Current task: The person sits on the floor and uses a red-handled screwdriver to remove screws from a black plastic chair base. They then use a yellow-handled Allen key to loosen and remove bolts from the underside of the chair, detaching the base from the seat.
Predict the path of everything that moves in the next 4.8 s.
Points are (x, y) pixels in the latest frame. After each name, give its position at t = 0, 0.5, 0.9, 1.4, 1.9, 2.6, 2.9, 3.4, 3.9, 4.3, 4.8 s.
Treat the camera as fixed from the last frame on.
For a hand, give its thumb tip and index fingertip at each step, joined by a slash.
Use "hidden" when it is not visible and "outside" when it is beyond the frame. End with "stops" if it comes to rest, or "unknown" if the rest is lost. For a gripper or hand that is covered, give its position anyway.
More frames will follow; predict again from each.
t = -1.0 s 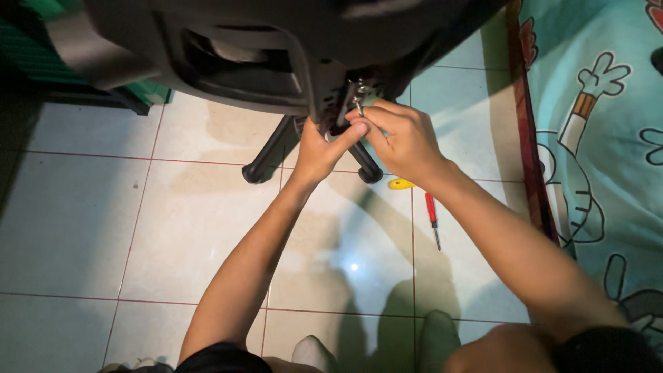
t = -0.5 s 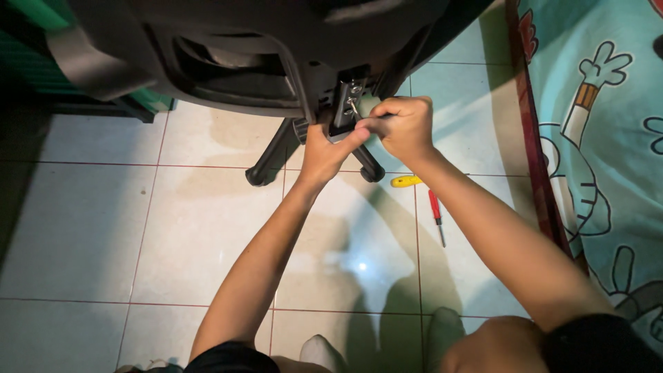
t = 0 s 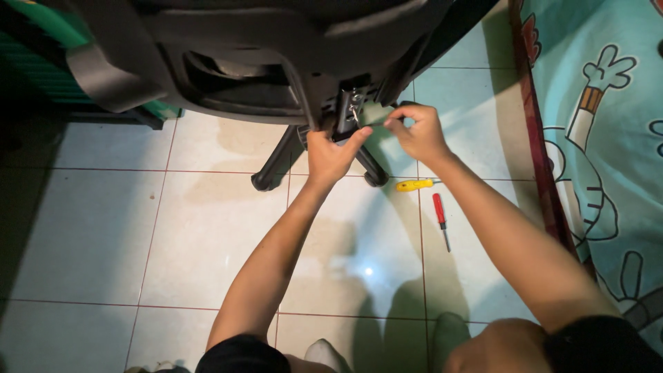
metal L-shaped Allen key: (375, 123) (380, 121) (384, 116) (396, 108) (402, 107) (429, 103) (437, 94) (426, 94) (418, 85) (394, 101) (435, 98)
black office chair: (302, 60) (303, 58) (300, 53) (298, 52) (291, 57) (295, 62) (293, 62) (315, 43) (323, 44) (338, 45) (343, 24)
left hand: (371, 129)/(357, 113) (371, 128)/(353, 115) (367, 125)/(351, 110) (380, 114)/(363, 100) (387, 112)/(374, 97) (398, 119)/(382, 97) (393, 122)/(378, 101) (375, 130)/(361, 97) (382, 118)/(367, 97) (378, 123)/(367, 98) (400, 125)/(399, 97)
right hand: (384, 120)/(390, 123) (406, 106)/(399, 124) (407, 101)/(402, 110) (425, 85)/(419, 98) (435, 79)/(428, 93) (478, 59)/(466, 75) (512, 40)/(487, 64) (492, 56)/(455, 64) (460, 44)/(443, 67) (419, 65)/(405, 77) (486, 48)/(479, 57)

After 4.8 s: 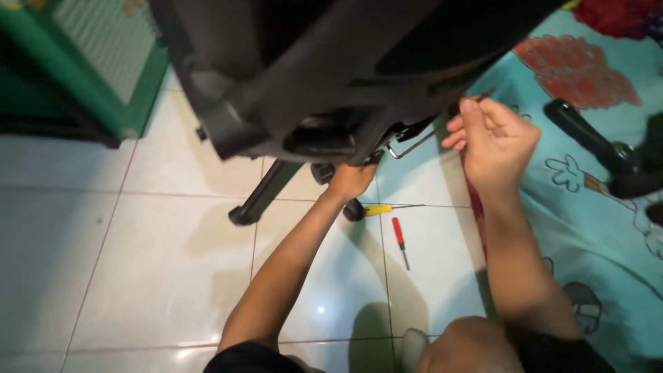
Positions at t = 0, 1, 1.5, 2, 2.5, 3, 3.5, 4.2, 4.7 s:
metal L-shaped Allen key: (425, 139) (354, 172) (351, 170) (353, 165) (353, 172) (363, 160) (400, 138) (385, 150) (341, 178)
black office chair: (342, 73) (318, 75) (276, 79) (276, 79) (278, 85) (274, 84) (278, 83) (304, 74) (304, 74)
left hand: (380, 159)/(378, 134) (303, 163)/(313, 164) (369, 187)/(361, 170) (371, 170)/(361, 164) (358, 179)/(348, 173) (363, 169)/(345, 148) (352, 175)/(339, 163) (328, 211)/(331, 207) (359, 217)/(347, 218)
right hand: (466, 104)/(459, 110) (331, 199)/(329, 188) (339, 194)/(332, 187) (342, 177)/(328, 182) (345, 178)/(341, 189) (375, 157)/(370, 168) (442, 111)/(432, 112) (405, 114)/(397, 103) (322, 222)/(312, 203)

